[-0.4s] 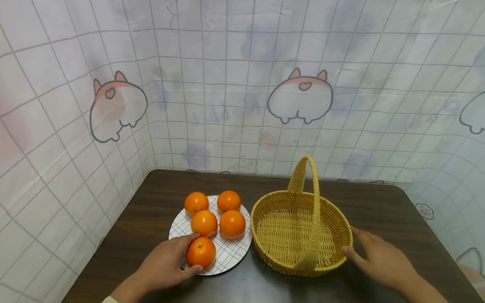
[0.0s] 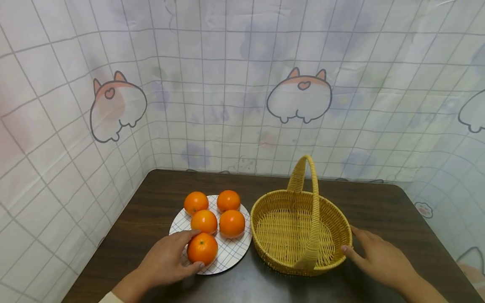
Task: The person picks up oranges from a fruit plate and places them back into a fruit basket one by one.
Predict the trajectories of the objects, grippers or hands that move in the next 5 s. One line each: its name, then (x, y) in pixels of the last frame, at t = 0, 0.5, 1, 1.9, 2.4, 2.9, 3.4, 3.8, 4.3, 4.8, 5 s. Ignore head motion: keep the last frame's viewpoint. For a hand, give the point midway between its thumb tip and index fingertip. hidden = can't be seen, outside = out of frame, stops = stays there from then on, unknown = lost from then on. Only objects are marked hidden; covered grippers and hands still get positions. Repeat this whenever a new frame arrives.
orange: (202, 250) (212, 241) (225, 234) (246, 228) (253, 228) (258, 229) (310, 214) stops
left hand: (203, 243) (212, 235) (224, 229) (245, 224) (251, 223) (256, 222) (255, 223) (247, 222) (233, 219) (215, 218) (212, 218)

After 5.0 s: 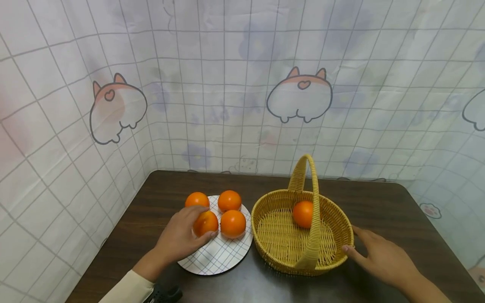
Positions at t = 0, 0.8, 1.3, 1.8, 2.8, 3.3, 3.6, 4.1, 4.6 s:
orange: (205, 223) (203, 222) (203, 223) (202, 225) (213, 219) (222, 219) (226, 219) (233, 219) (244, 221)
left hand: (213, 219) (206, 222) (206, 222) (205, 223) (213, 219) (222, 218) (226, 218) (233, 218) (242, 219)

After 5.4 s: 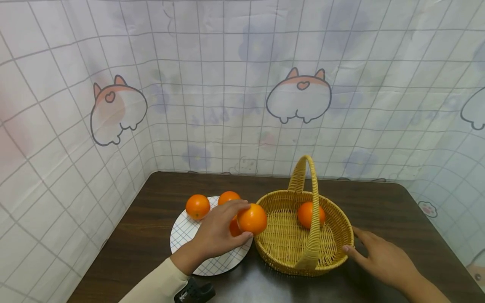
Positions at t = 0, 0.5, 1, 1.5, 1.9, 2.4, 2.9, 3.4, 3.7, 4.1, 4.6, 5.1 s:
orange: (252, 220) (256, 219) (302, 250) stops
left hand: (250, 217) (254, 217) (253, 217) (238, 218) (225, 218) (209, 214) (198, 210) (192, 208) (193, 206) (195, 204) (197, 206) (199, 208)

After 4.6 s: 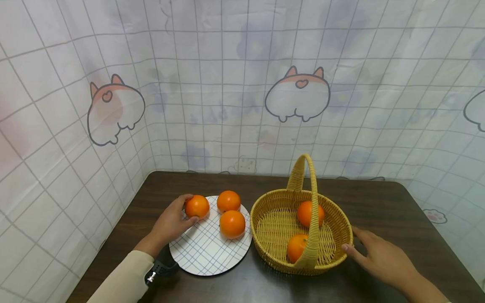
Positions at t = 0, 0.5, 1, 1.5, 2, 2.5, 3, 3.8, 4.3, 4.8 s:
orange: (197, 207) (197, 210) (200, 209) (211, 208) (219, 211) (228, 212) (235, 213) (242, 214) (247, 215) (250, 214)
left hand: (196, 205) (198, 207) (201, 207) (211, 207) (219, 209) (227, 210) (234, 211) (241, 212) (245, 213) (249, 211)

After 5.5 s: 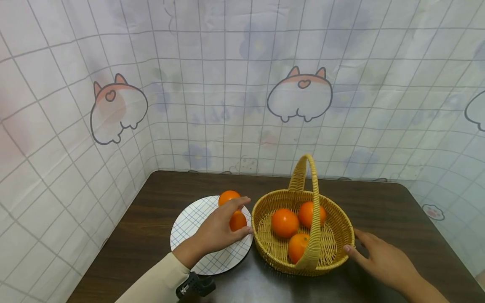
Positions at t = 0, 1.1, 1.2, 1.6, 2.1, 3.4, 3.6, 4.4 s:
orange: (236, 222) (236, 222) (236, 222) (236, 222) (234, 222) (235, 221) (237, 219) (251, 222)
left hand: (250, 212) (232, 217) (231, 219) (230, 219) (231, 221) (232, 220) (233, 219) (246, 220)

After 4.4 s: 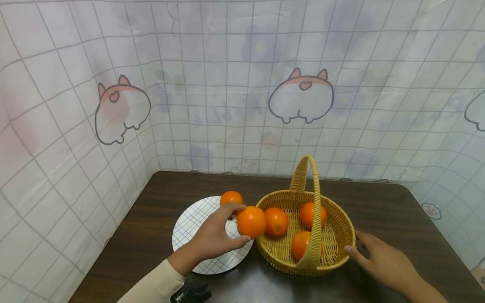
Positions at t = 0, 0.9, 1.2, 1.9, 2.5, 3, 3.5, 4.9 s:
orange: (252, 222) (264, 225) (291, 241) stops
left hand: (247, 221) (259, 224) (261, 224) (246, 216) (228, 206) (226, 202) (229, 200) (233, 206)

